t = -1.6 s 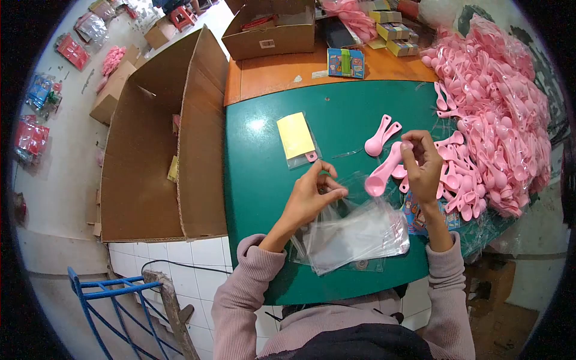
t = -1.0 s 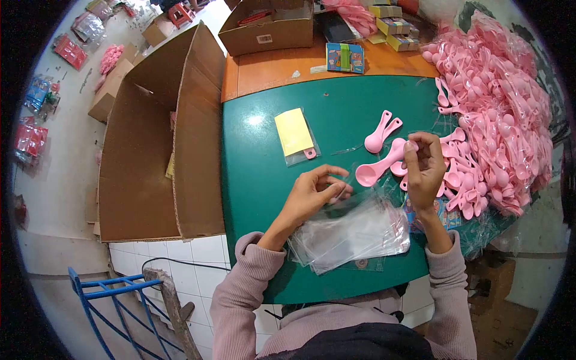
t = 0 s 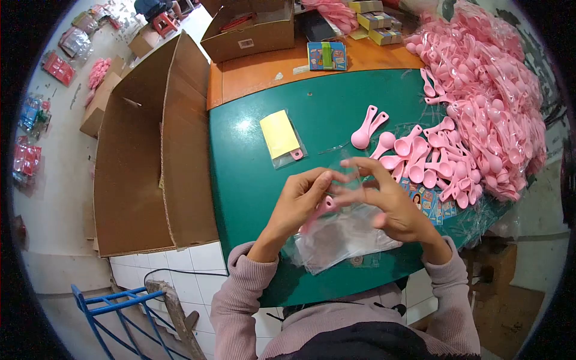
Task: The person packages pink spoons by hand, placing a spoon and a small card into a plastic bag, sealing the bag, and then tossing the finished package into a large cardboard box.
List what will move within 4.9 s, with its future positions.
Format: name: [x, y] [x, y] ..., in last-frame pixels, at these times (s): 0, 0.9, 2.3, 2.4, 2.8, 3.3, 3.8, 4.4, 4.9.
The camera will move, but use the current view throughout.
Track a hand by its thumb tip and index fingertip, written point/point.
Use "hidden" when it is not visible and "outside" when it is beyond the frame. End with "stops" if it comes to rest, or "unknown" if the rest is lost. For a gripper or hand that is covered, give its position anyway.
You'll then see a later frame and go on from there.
pink plastic spoon: [317, 214] [315, 226] [312, 237] [321, 235] [333, 213] [336, 191] [326, 194] [317, 198] [319, 201]
clear plastic bag: [329, 200] [336, 208] [339, 220] [342, 218] [344, 202] [339, 176] [323, 188] stops
picture card with yellow back: [423, 198] [447, 178] [364, 207] [353, 211] [328, 198] [329, 162] [320, 178] [320, 174] [316, 175]
left hand: [328, 172]/[343, 181] [340, 185]/[352, 193] [350, 201]/[357, 185] [352, 203]/[355, 181] [322, 213]/[318, 172] [314, 207]/[306, 183] [309, 222]/[300, 193] [302, 214]/[310, 195] [311, 223]/[305, 188]
right hand: [361, 216]/[355, 190] [455, 171]/[454, 157] [377, 202]/[379, 192] [364, 211]/[368, 199] [361, 200]/[371, 194] [361, 192]/[361, 176] [321, 240]/[322, 225] [325, 241]/[327, 235] [404, 170]/[405, 163]

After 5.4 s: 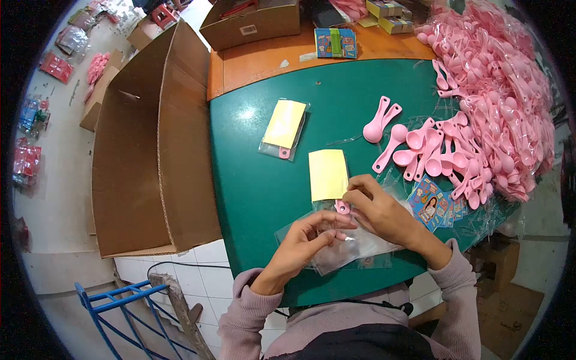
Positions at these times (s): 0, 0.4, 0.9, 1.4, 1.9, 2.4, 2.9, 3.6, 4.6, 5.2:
pink plastic spoon: [342, 206] [349, 197] [351, 203] [353, 202] [323, 121] stops
clear plastic bag: [330, 185] [334, 181] [334, 182] [335, 180] [297, 121] stops
picture card with yellow back: [328, 175] [331, 170] [331, 175] [332, 175] [291, 119] stops
pink plastic spoon: [390, 148] [390, 148] [390, 148] [390, 148] [390, 146] [392, 161] [376, 182] [324, 236] [328, 244] [329, 243]
clear plastic bag: hidden hidden hidden hidden hidden [352, 198] [346, 206] [339, 221] [344, 230] [341, 234]
picture card with yellow back: [427, 201] [427, 201] [427, 201] [427, 201] [427, 201] [427, 201] [427, 201] [427, 201] [386, 217] [391, 199]
left hand: [336, 233]/[346, 218] [330, 231]/[337, 206] [329, 221]/[323, 216] [328, 219]/[323, 208] [321, 200]/[314, 167] [341, 207]/[337, 193] [348, 204]/[345, 183] [342, 197]/[357, 203] [356, 214]/[360, 220] [358, 211]/[361, 220]
right hand: [354, 214]/[348, 199] [359, 212]/[359, 201] [360, 209]/[361, 205] [361, 192]/[363, 187] [394, 164]/[382, 155] [413, 150]/[406, 137] [399, 162]/[394, 149] [411, 218]/[406, 187] [402, 202]/[395, 195] [411, 185]/[404, 174]

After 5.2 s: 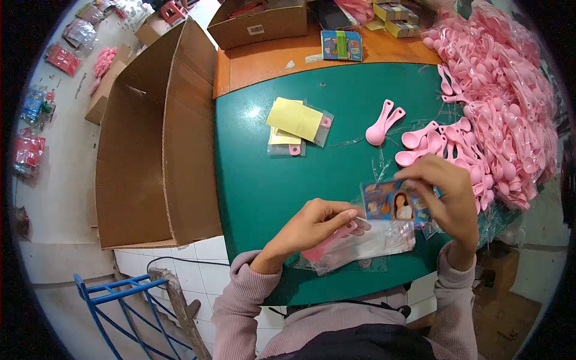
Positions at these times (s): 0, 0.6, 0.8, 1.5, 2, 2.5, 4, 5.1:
pink plastic spoon: [328, 243] [327, 242] [326, 246] [326, 246] [327, 248] [329, 247] [363, 197] [348, 198]
clear plastic bag: [340, 234] [339, 233] [342, 234] [351, 230] [354, 234] [356, 233] [350, 182] [337, 179]
picture card with yellow back: [390, 201] [388, 204] [384, 219] [375, 217] [377, 218] [378, 216] [344, 166] [334, 168]
left hand: [357, 212]/[360, 221] [356, 209]/[361, 221] [355, 216]/[356, 226] [353, 216]/[355, 226] [351, 217]/[354, 222] [351, 216]/[356, 219] [326, 207]/[321, 182] [320, 211]/[320, 191]
right hand: [410, 187]/[404, 176] [410, 188]/[404, 178] [400, 205]/[393, 195] [420, 203]/[414, 182] [450, 156]/[447, 151] [448, 166]/[445, 156] [376, 220]/[372, 191] [407, 207]/[407, 199]

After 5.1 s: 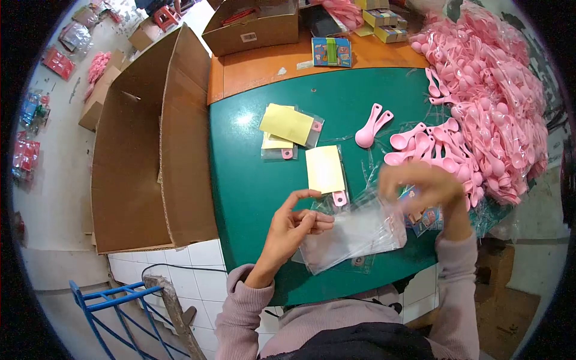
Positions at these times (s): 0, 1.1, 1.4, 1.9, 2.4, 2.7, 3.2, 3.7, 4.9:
pink plastic spoon: [339, 198] [341, 194] [339, 195] [341, 193] [344, 192] [295, 129] [279, 89] stops
clear plastic bag: [328, 180] [325, 172] [321, 172] [323, 171] [323, 171] [274, 112] [258, 84] stops
picture card with yellow back: [325, 169] [321, 164] [319, 166] [319, 166] [320, 166] [269, 107] [253, 81] stops
pink plastic spoon: [368, 126] [368, 126] [368, 126] [368, 126] [368, 126] [370, 128] [406, 94] [413, 181] [395, 199]
clear plastic bag: hidden hidden hidden hidden hidden hidden hidden [353, 229] [330, 226]
bagged spoon with yellow card: [278, 145] [278, 145] [278, 145] [278, 145] [278, 145] [279, 142] [257, 109] stops
left hand: [313, 211]/[312, 192] [316, 210]/[314, 203] [316, 209]/[312, 204] [318, 204]/[312, 202] [319, 204]/[315, 181] [295, 153]/[283, 124] [310, 152]/[301, 133] [351, 248]/[356, 229] [341, 210]/[335, 189]
right hand: [396, 204]/[395, 196] [351, 205]/[354, 196] [347, 204]/[350, 197] [346, 190]/[353, 186] [354, 187]/[346, 168] [388, 118]/[374, 109] [425, 104]/[420, 94] [432, 170]/[439, 156] [424, 183]/[428, 177]

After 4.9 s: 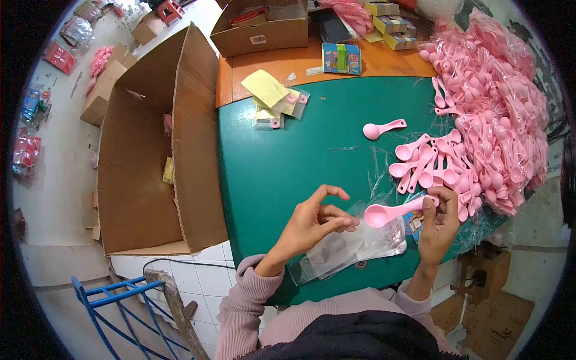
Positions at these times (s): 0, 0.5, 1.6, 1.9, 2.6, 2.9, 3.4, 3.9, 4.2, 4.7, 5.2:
pink plastic spoon: [399, 211] [391, 207] [332, 234] [334, 237] [351, 252] [353, 233] [341, 200] [343, 205] [337, 216] [348, 211] [354, 223]
clear plastic bag: [337, 234] [342, 225] [349, 222] [352, 229] [356, 246] [359, 229] [332, 184] [332, 187] [328, 197] [334, 195] [336, 200]
picture card with yellow back: [414, 221] hidden [420, 215] [408, 215] [362, 241] [353, 223] [332, 172] [330, 176] [328, 185] [332, 184] [334, 195]
left hand: [348, 220]/[344, 200] [344, 213]/[342, 196] [345, 206]/[355, 217] [351, 214]/[358, 221] [359, 238]/[357, 200] [330, 236]/[330, 194] [320, 223]/[310, 193] [315, 231]/[312, 200] [314, 227]/[317, 204] [321, 233]/[335, 231] [330, 234]/[325, 231]
right hand: [426, 198]/[429, 192] [416, 195]/[420, 189] [428, 225]/[435, 213] [422, 223]/[427, 206] [362, 246]/[366, 233] [382, 229]/[386, 224] [349, 240]/[347, 218] [327, 243]/[330, 234] [341, 266]/[342, 257] [365, 227]/[366, 209] [356, 227]/[359, 223]

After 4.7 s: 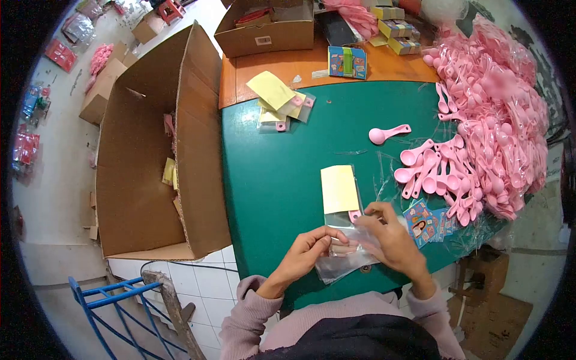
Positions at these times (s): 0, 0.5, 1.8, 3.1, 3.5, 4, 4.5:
pink plastic spoon: [355, 216] [360, 228] [308, 149] stops
clear plastic bag: [341, 200] [342, 205] [295, 130] stops
picture card with yellow back: [339, 189] [341, 200] [294, 125] stops
pink plastic spoon: [389, 133] [389, 133] [399, 114] [402, 215] [399, 214] [406, 212] [404, 209]
left hand: [327, 237]/[341, 236] [336, 238]/[331, 236] [373, 224]/[371, 208] [373, 233]/[373, 216] [372, 231]/[373, 215] [370, 227]/[375, 218] [369, 225]/[373, 217]
right hand: [371, 232]/[373, 214] [362, 232]/[364, 228] [421, 123]/[421, 117] [427, 201]/[430, 189] [428, 200]/[432, 189] [434, 198]/[439, 187] [435, 199]/[441, 187]

